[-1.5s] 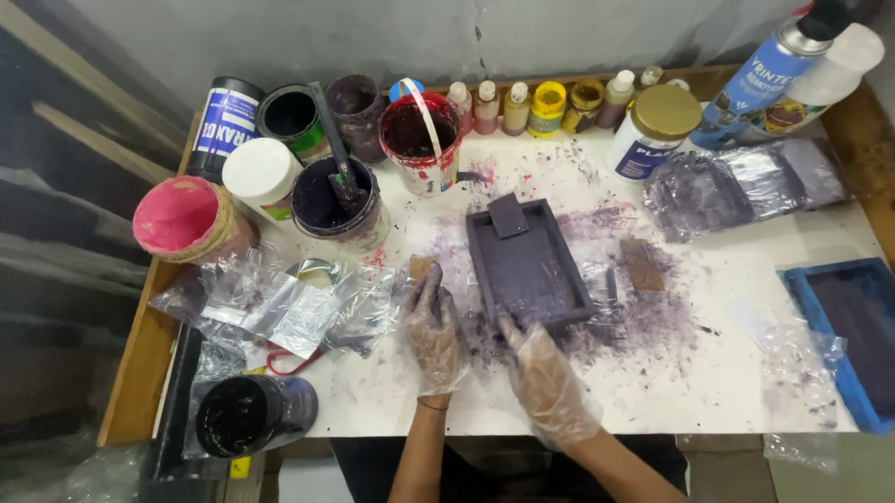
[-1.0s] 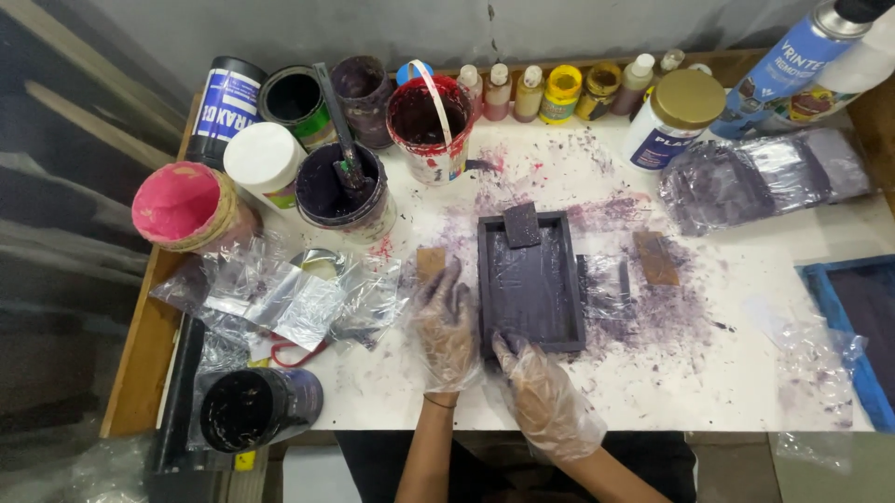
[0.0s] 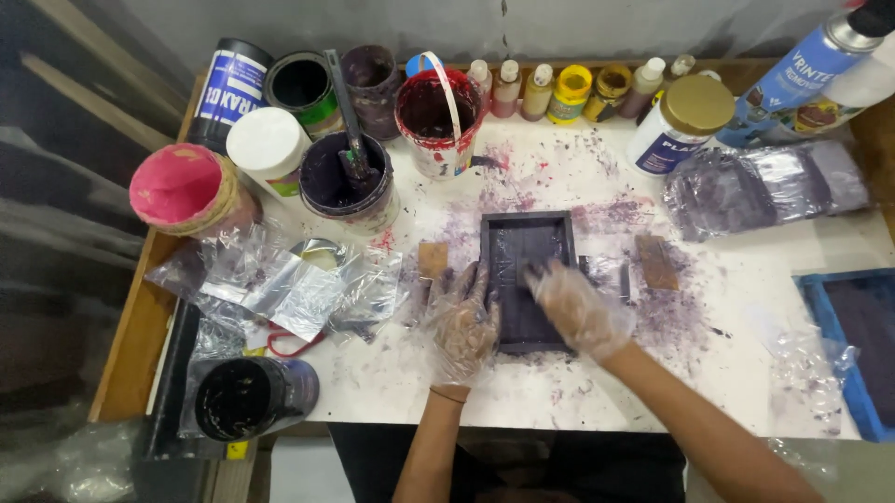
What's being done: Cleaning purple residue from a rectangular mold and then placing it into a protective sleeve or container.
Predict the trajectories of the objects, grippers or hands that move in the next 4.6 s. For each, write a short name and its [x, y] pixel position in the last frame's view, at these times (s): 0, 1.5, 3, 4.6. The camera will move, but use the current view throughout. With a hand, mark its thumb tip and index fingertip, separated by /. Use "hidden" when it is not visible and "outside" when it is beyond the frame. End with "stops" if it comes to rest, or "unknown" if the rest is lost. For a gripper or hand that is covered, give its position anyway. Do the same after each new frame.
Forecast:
purple rectangular screen frame: [529, 282] [531, 285] [534, 286] [549, 189]
small purple squeegee card: [533, 277] [523, 256] [530, 146] [530, 146]
left hand: [493, 302]/[487, 268] [493, 313]/[487, 268] [504, 294]/[481, 256] [521, 194]/[501, 193]
right hand: [551, 270]/[536, 269] [544, 272]/[524, 261] [630, 309]/[633, 280] [601, 321]/[607, 280]

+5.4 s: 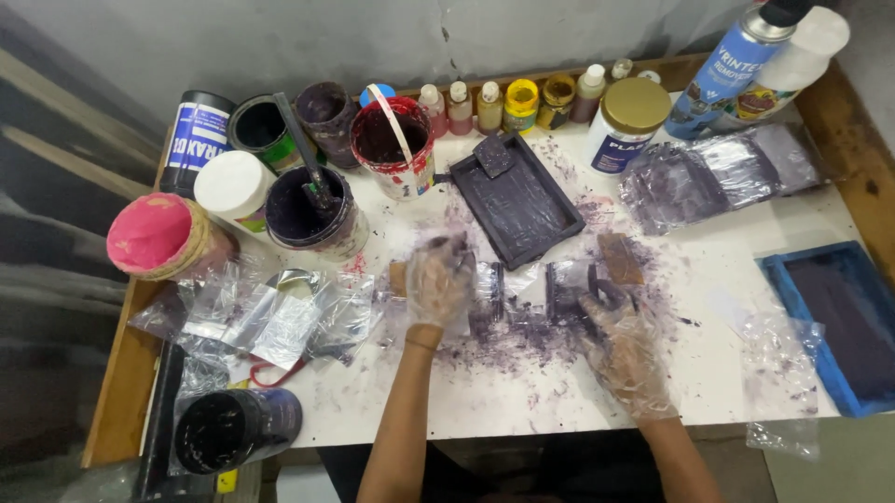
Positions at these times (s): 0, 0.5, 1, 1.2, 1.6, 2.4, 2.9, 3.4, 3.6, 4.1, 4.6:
clear plastic sleeve with purple stripes: [529, 292] [527, 290] [526, 292] [530, 296] [548, 297] [557, 288] [725, 221] [701, 179] [692, 184] stops
left hand: [468, 258]/[466, 236] [466, 277]/[463, 268] [464, 274]/[460, 272] [462, 286]/[465, 279] [469, 294]/[472, 279] [471, 286]/[463, 255] [650, 223]/[641, 188] [688, 177]/[682, 149] [685, 176]/[675, 149] [691, 178]/[711, 162] [648, 233]/[660, 210]
right hand: [575, 330]/[575, 287] [570, 329]/[575, 295] [579, 319]/[586, 302] [620, 308]/[623, 294] [665, 313]/[665, 293] [655, 280]/[635, 259] [878, 181]/[862, 175] [842, 136]/[858, 105] [832, 128]/[848, 98] [846, 123]/[857, 102] [710, 219]/[721, 207]

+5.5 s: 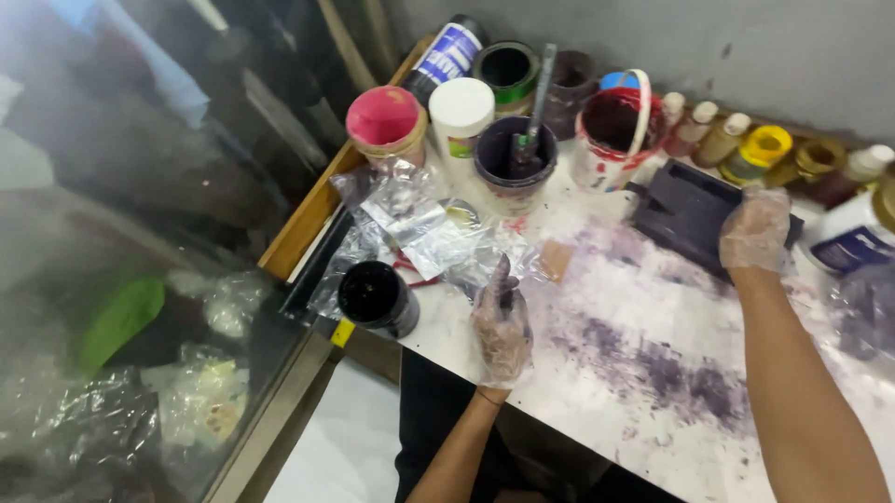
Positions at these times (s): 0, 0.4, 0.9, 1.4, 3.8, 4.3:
purple rectangular screen frame: [703, 219] [743, 224] stops
clear plastic sleeve: [512, 260] [519, 262] [526, 272] [541, 309] [705, 315] [700, 314]
left hand: [515, 291]/[505, 256] [522, 287]/[504, 258] [524, 293]/[509, 268] [510, 296]/[511, 282] [622, 281]/[617, 251] [606, 282]/[601, 251]
right hand: [709, 201]/[721, 178] [547, 240]/[549, 226] [539, 259]/[537, 246] [558, 324]/[552, 312] [810, 358]/[828, 329] [840, 351]/[852, 342]

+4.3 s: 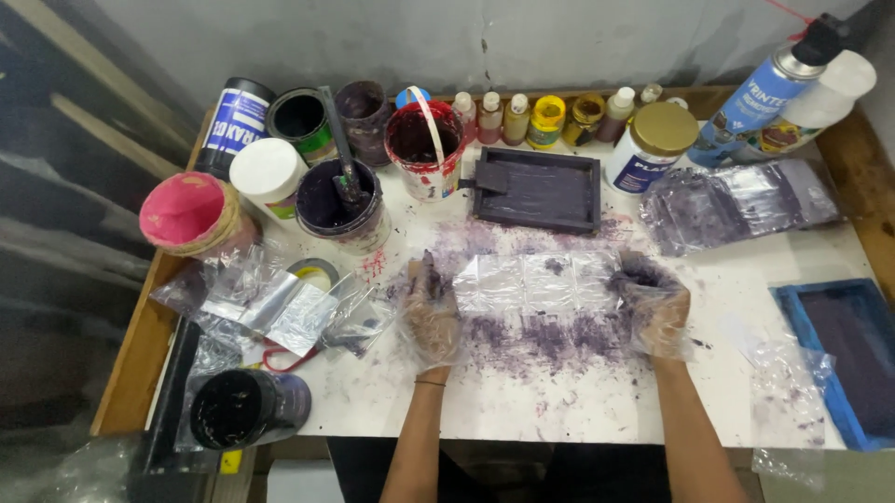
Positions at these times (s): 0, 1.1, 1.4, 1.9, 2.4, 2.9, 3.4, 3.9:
purple rectangular screen frame: [537, 191] [542, 191] [538, 190] [501, 240] [488, 275] [482, 279] [473, 277] [468, 289]
clear plastic sleeve: [533, 285] [535, 284] [527, 281] [563, 284] stops
white tub of dark purple ink: [343, 205] [343, 205] [343, 205] [343, 205] [343, 205] [343, 205] [343, 205] [374, 219]
long ink-stained spatula: [341, 147] [341, 147] [341, 147] [341, 147] [341, 147] [341, 147] [341, 147] [421, 218]
left hand: [443, 295]/[427, 270] [452, 282]/[445, 255] [455, 284]/[456, 263] [443, 281]/[443, 269] [417, 300]/[415, 288] [411, 289]/[411, 271] [371, 257]/[351, 260] [369, 239]/[360, 237]
right hand: [638, 269]/[643, 257] [592, 210]/[607, 196] [597, 218]/[588, 200] [516, 298]/[496, 273] [478, 353]/[463, 330] [484, 367]/[465, 330] [481, 331]/[462, 309] [391, 244]/[396, 230]

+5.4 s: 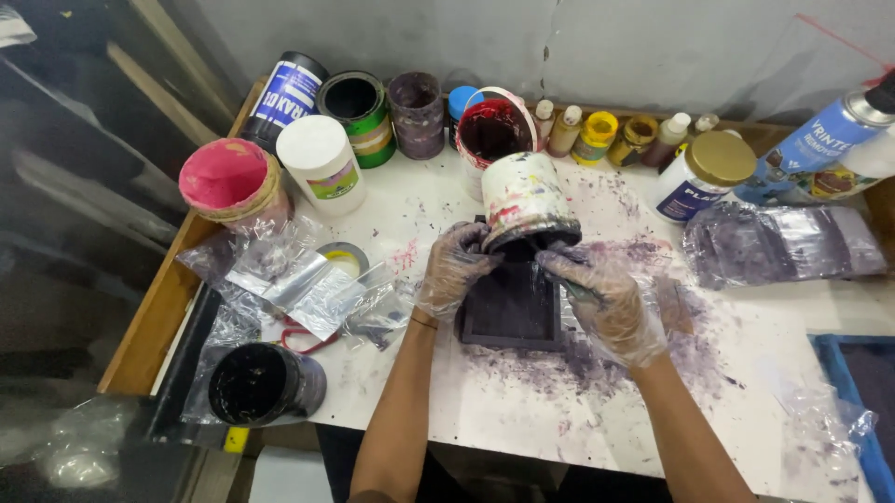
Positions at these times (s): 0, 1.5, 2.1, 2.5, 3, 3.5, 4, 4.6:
white tub of dark purple ink: [529, 205] [532, 210] [536, 208] [535, 209] [534, 209] [524, 200] [513, 206] [486, 223]
long ink-stained spatula: [571, 279] [598, 305] [599, 308] [597, 313] [591, 310] [597, 304] [592, 303] [604, 292]
left hand: [513, 257]/[497, 241] [509, 260]/[497, 243] [505, 260]/[499, 230] [505, 259]/[499, 233] [502, 259]/[498, 234] [500, 248]/[492, 222] [496, 247]/[489, 236] [474, 256]/[458, 240]
right hand: [563, 280]/[545, 259] [619, 340]/[611, 307] [613, 336]/[622, 329] [591, 332]/[617, 324] [661, 372]/[622, 321] [667, 370]/[629, 320] [669, 384]/[627, 330] [644, 335]/[645, 308]

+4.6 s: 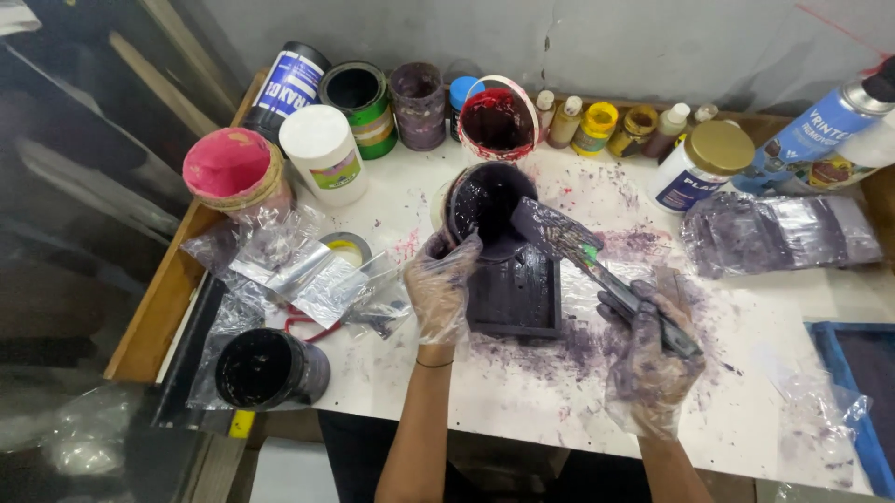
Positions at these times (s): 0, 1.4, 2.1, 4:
long ink-stained spatula: [604, 277] [613, 277] [620, 269] [545, 299]
left hand: [476, 241]/[460, 226] [456, 240]/[444, 229] [433, 249]/[447, 226] [456, 253]/[452, 236]
right hand: [644, 317]/[645, 291] [644, 340]/[650, 316] [671, 326]/[650, 283] [583, 361]/[562, 345]

